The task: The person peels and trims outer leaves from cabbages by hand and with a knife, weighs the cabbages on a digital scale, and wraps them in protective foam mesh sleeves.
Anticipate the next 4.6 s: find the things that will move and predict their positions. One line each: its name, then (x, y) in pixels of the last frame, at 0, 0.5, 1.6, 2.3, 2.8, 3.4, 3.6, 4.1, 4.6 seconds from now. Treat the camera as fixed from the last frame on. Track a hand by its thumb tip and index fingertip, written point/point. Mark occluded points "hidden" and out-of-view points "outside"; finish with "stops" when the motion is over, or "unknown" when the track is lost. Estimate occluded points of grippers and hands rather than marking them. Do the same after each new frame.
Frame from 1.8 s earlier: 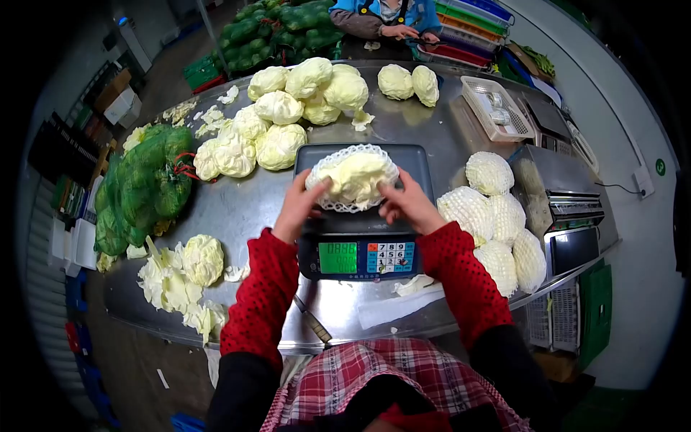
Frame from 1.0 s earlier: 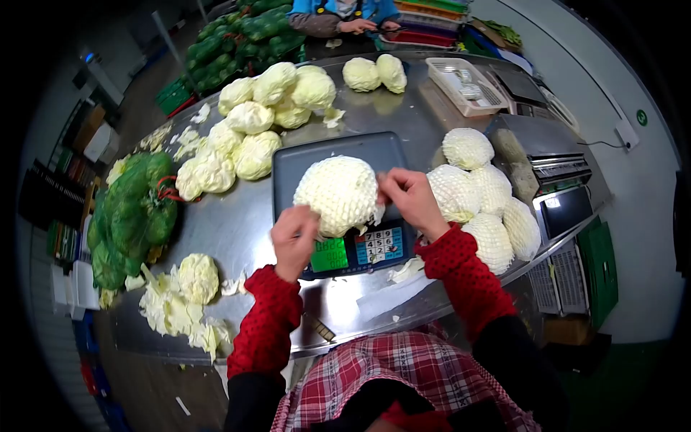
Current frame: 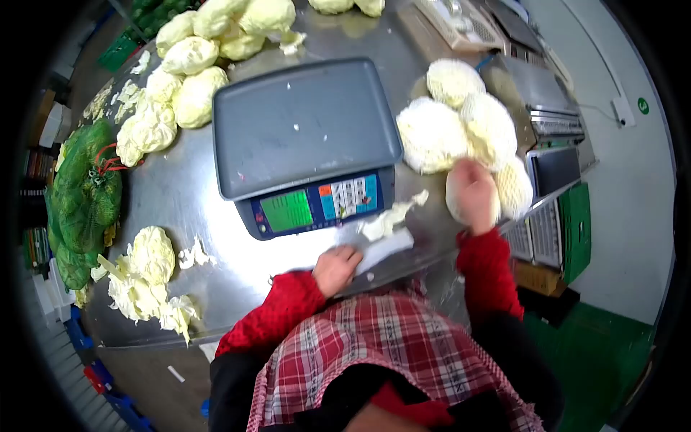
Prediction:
white foam mesh sleeve: (376, 252) (183, 194) (204, 166) (204, 176) stops
large pale cabbage: (369, 4) (369, 4) (353, 4) (308, 125) (315, 126) (315, 131) (317, 128) (321, 123) (320, 129)
large cabbage leaf: hidden hidden hidden (371, 92) (370, 61) (134, 231) (147, 303) stops
small cabbage leaf piece: hidden hidden hidden hidden hidden hidden (285, 85) (365, 27) hidden
left hand: (353, 269)/(358, 259) (180, 215)/(180, 210) (203, 186)/(197, 185) (297, 141)/(261, 122) (302, 153)/(266, 126) (310, 154)/(266, 117) (310, 152)/(268, 111) (308, 147)/(270, 108) (310, 143)/(265, 104)
right hand: (453, 171)/(461, 161) (394, 92)/(394, 83) outside (362, 97)/(365, 91) (394, 56)/(391, 61) (285, 103)/(278, 59) (302, 77)/(301, 73) (363, 35)/(361, 34) (291, 98)/(289, 87)

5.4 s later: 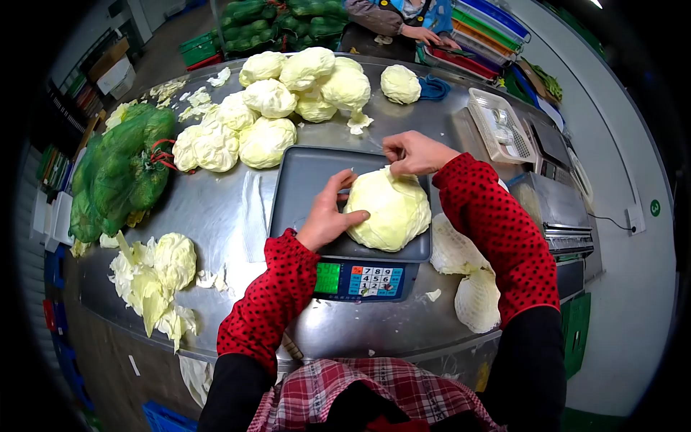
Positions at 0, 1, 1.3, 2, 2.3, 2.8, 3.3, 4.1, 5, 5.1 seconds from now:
large pale cabbage: (388, 210) (399, 212) (415, 223) (405, 223) (405, 224) (406, 226) (403, 229) (393, 218) (381, 233) (380, 235)
torn cabbage leaf: hidden hidden hidden hidden hidden hidden (410, 268) (387, 279) (200, 223) (200, 223)
left hand: (368, 215)/(351, 171) (396, 185)/(392, 170) (416, 234)/(413, 199) (417, 257)/(432, 222) (410, 261)/(418, 237) (410, 257)/(419, 244) (407, 287)/(416, 279) (376, 281)/(390, 270) (374, 246)/(350, 206) (372, 247)/(357, 205)
right hand: (396, 172)/(400, 161) (419, 182)/(421, 182) (434, 201)/(438, 201) (431, 246)/(440, 231) (424, 257)/(438, 244) (425, 260)/(440, 242) (421, 280)/(431, 276) (409, 200)/(411, 184) (414, 181)/(415, 181) (410, 186)/(408, 191)

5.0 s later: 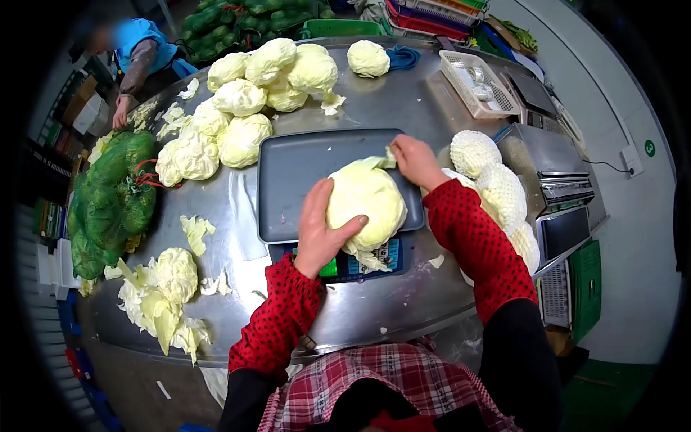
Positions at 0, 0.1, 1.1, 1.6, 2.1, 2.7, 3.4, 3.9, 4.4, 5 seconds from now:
large pale cabbage: (366, 205) (365, 208) (319, 199) (253, 237) (228, 258) (280, 243) (281, 284) (299, 264) (306, 245) (313, 216)
pale green cabbage leaf: (380, 161) (370, 158) (216, 229) stops
cabbage leaf strip: hidden hidden (346, 299) (289, 275) outside hidden hidden hidden hidden hidden
cabbage leaf scrap: hidden hidden hidden hidden hidden hidden hidden (305, 256) (243, 193) hidden
left hand: (361, 219)/(329, 184) (359, 221)/(336, 181) (274, 216)/(299, 194) (222, 270)/(242, 236) (227, 287)/(240, 251) (270, 265)/(318, 247) (246, 302)/(267, 263) (269, 282)/(283, 249) (257, 258)/(278, 229) (265, 219)/(295, 196)
right hand: (392, 148)/(394, 148) (389, 154)/(389, 159) (333, 264)/(353, 194) (284, 277)/(285, 251) (235, 324)/(207, 296) (386, 187)/(373, 179) (290, 321)/(292, 300) (323, 241)/(321, 245) (284, 227)/(282, 168) (379, 180)/(376, 166)

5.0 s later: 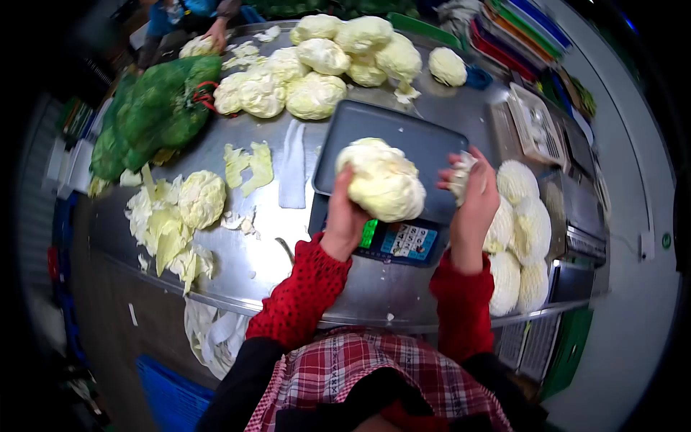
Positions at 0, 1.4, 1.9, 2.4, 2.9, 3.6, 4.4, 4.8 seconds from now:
white foam mesh sleeve: (293, 165) (378, 306) (380, 318) (413, 307) (448, 313) (409, 283) (443, 145) (411, 115)
large pale cabbage: (380, 179) (402, 174) (402, 174) (402, 174) (402, 174) (402, 174) (426, 146) (405, 122)
left hand: (344, 162)/(373, 154) (368, 262)/(366, 233) (371, 269)/(365, 261) (350, 237)/(362, 238) (396, 273)/(396, 276) (365, 254)/(393, 244) (424, 102)/(413, 102) (378, 85)/(381, 85)
right hand: (462, 164)/(459, 153) (378, 264)/(377, 242) (406, 241)/(397, 239) (399, 247)/(389, 249) (427, 248)/(406, 248) (436, 261)/(418, 247) (461, 163)/(453, 162) (446, 122)/(443, 125)

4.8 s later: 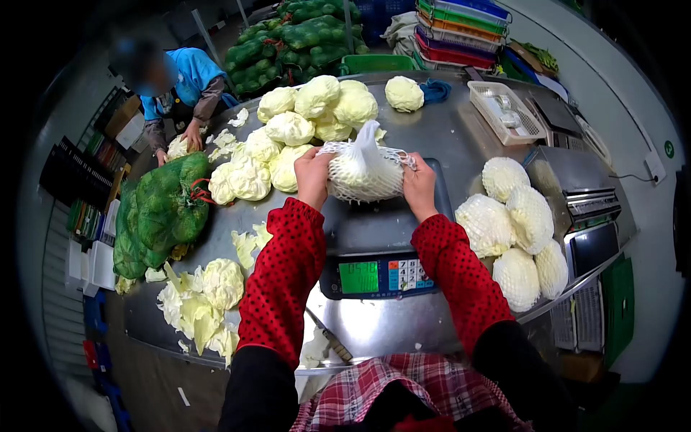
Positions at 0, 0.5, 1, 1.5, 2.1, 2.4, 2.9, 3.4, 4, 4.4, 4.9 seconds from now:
white foam mesh sleeve: (365, 167) (364, 163) (369, 178) (374, 194) (376, 204) (392, 202) (382, 205) (398, 214) (462, 335) (444, 324) (458, 307)
large pale cabbage: (365, 174) (365, 166) (370, 181) (373, 199) (375, 220) (391, 211) (380, 212) (399, 217) (463, 335) (445, 323) (458, 305)
left hand: (332, 150)/(335, 148) (334, 144)/(320, 158) (340, 181)/(349, 175) (332, 212)/(339, 201) (360, 218)/(357, 204) (344, 204)/(345, 209) (341, 203)/(350, 217) (372, 212)/(372, 223) (469, 330)/(472, 306) (459, 305)/(457, 287) (469, 260)/(472, 247)
right hand: (403, 157)/(402, 160) (399, 154)/(397, 158) (406, 169)/(397, 172) (405, 217)/(394, 215) (391, 215)/(394, 203) (379, 223)/(384, 222) (406, 208)/(411, 199) (427, 220)/(434, 220) (493, 330)/(469, 343) (463, 309)/(473, 300) (472, 283)/(478, 270)

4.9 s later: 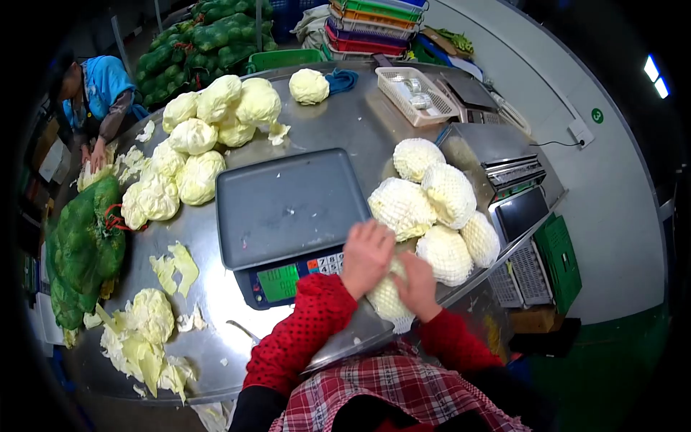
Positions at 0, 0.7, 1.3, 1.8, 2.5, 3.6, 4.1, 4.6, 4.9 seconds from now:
white foam mesh sleeve: (390, 294) (392, 277) (392, 277) (392, 277) (392, 277) (392, 277) (392, 277) (392, 277) hidden
large pale cabbage: (390, 292) (391, 277) (391, 277) (391, 277) (391, 277) (391, 277) (391, 277) (391, 277) hidden
round pale cabbage: (309, 86) (309, 86) (326, 83) (271, 188) (256, 213) stops
bunch of white foam sleeves: hidden hidden hidden hidden hidden (251, 420) (254, 409) (247, 416) (182, 377)
left hand: (390, 246)/(391, 233) (182, 241)/(194, 236) (212, 253)/(205, 247) (190, 248)/(204, 245) (164, 341)/(166, 342) (233, 360)/(224, 357) (236, 386)/(231, 392) (254, 425)/(245, 425) (207, 401)/(190, 399)
right hand: (399, 268)/(402, 255) (317, 118)/(328, 105) (324, 75)/(335, 67) (290, 158)/(284, 150) (341, 191)/(344, 176) (279, 388)/(271, 383) (282, 388)/(276, 380) (262, 422)/(228, 414) (214, 404)/(181, 386)

